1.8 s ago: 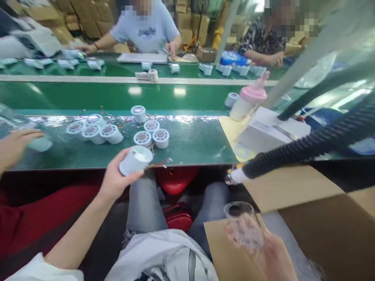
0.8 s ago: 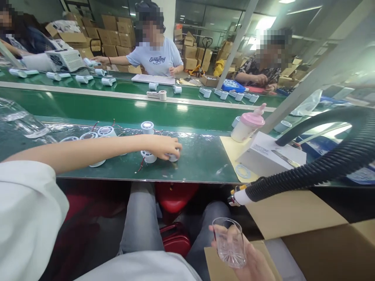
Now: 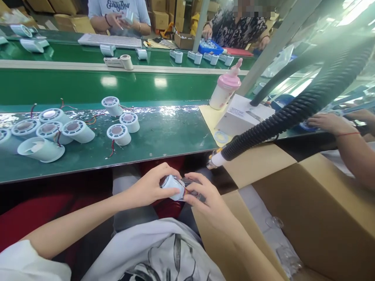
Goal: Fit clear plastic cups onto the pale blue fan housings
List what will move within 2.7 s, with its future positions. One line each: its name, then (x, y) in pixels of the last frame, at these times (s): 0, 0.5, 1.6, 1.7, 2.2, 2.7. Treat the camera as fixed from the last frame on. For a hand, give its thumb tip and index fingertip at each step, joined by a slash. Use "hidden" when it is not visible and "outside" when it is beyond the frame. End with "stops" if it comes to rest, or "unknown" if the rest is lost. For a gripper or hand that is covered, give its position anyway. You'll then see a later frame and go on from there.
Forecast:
pale blue fan housing: (173, 187) (177, 192) (179, 199) (179, 200) (180, 200) (179, 203)
clear plastic cup: (190, 190) (186, 193) (183, 199) (183, 199) (184, 201) (183, 204)
left hand: (179, 193)/(182, 181) (177, 211)/(188, 182) (173, 222)/(187, 180) (174, 222)/(188, 180) (172, 222)/(187, 182) (171, 224)/(186, 186)
right hand: (185, 195)/(184, 197) (190, 189)/(194, 198) (188, 217)/(188, 188) (188, 216)/(189, 188) (192, 207)/(190, 188) (193, 191)/(190, 196)

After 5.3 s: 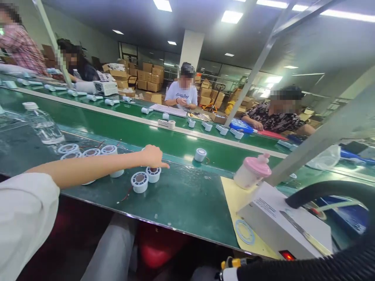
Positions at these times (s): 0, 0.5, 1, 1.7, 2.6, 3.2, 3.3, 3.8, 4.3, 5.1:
pale blue fan housing: (154, 173) (164, 193) (146, 264) outside outside outside outside outside outside outside
left hand: (174, 169)/(160, 165) (165, 190)/(172, 190) (165, 238)/(161, 259) (167, 278)/outside outside/(183, 280) outside/(184, 269) outside/(184, 270) outside/(185, 278) outside/(183, 280) outside/(216, 261)

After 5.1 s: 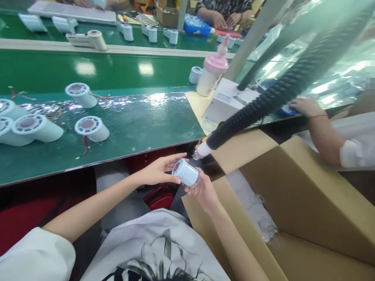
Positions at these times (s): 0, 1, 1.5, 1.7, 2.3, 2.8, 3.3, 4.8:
pale blue fan housing: (185, 173) (179, 186) (178, 194) (178, 194) (176, 198) (175, 196) (172, 193) (171, 197)
clear plastic cup: (189, 175) (184, 186) (184, 195) (185, 195) (184, 198) (181, 196) (178, 195) (176, 198)
left hand: (180, 183)/(188, 153) (169, 203)/(178, 183) (168, 214)/(174, 198) (170, 217)/(175, 186) (167, 219)/(174, 194) (167, 203)/(173, 183) (167, 180)/(170, 183) (162, 220)/(173, 185)
right hand: (198, 169)/(190, 171) (194, 175)/(186, 182) (195, 182)/(186, 187) (196, 181)/(185, 188) (194, 185)/(184, 190) (190, 190)/(186, 185) (185, 192)/(184, 187) (185, 180)/(176, 206)

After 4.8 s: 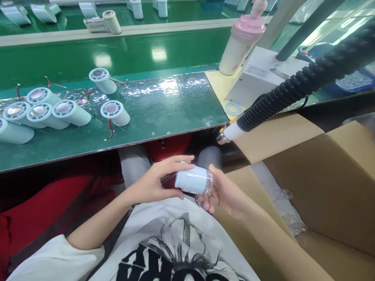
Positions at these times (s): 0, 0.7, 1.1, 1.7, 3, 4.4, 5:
pale blue fan housing: (191, 180) (190, 182) (189, 183) (189, 189) (182, 184) stops
clear plastic cup: (196, 180) (195, 182) (193, 184) (195, 190) (205, 191) (202, 196) (203, 198)
left hand: (183, 200)/(195, 167) (183, 199)/(192, 163) (184, 197)/(191, 163) (184, 195)/(188, 171) (183, 175)/(193, 180) (183, 175)/(185, 176) (193, 193)/(184, 176)
right hand: (205, 165)/(197, 189) (208, 166)/(195, 198) (198, 212)/(204, 168) (197, 209)/(196, 184) (203, 203)/(209, 180) (201, 205)/(207, 197) (201, 213)/(210, 192)

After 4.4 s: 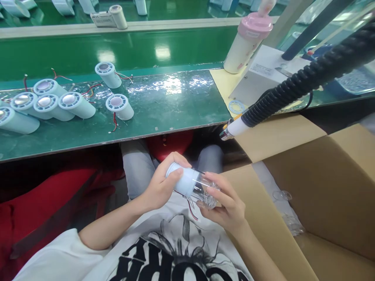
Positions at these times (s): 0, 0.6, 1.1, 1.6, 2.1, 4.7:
pale blue fan housing: (182, 180) (182, 178) (183, 179) (188, 182) (188, 186) hidden
clear plastic cup: (204, 189) (205, 191) (206, 189) (195, 183) (192, 187) hidden
left hand: (185, 167)/(188, 169) (195, 185)/(186, 170) (179, 167)/(186, 167) (182, 200)/(192, 161) (180, 198)/(191, 163) unknown
right hand: (202, 199)/(209, 189) (202, 205)/(212, 184) (201, 203)/(211, 181) (205, 196)/(197, 170) (194, 202)/(193, 177) (266, 215)/(261, 193)

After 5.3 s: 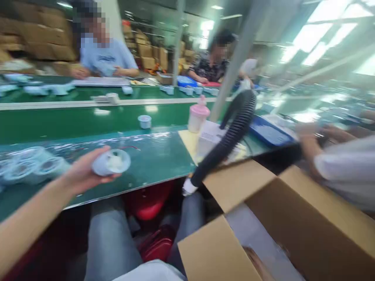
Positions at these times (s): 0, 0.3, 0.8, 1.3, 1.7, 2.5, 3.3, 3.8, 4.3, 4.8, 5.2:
pale blue fan housing: hidden (111, 213) (123, 245) (129, 230) (129, 230) (163, 212) (179, 202) (176, 199) (150, 240) (138, 246) (138, 247)
clear plastic cup: (228, 252) (205, 240) (160, 218) (149, 228) (149, 229) (177, 218) (186, 208) (184, 206) (163, 239) (155, 244) (157, 246)

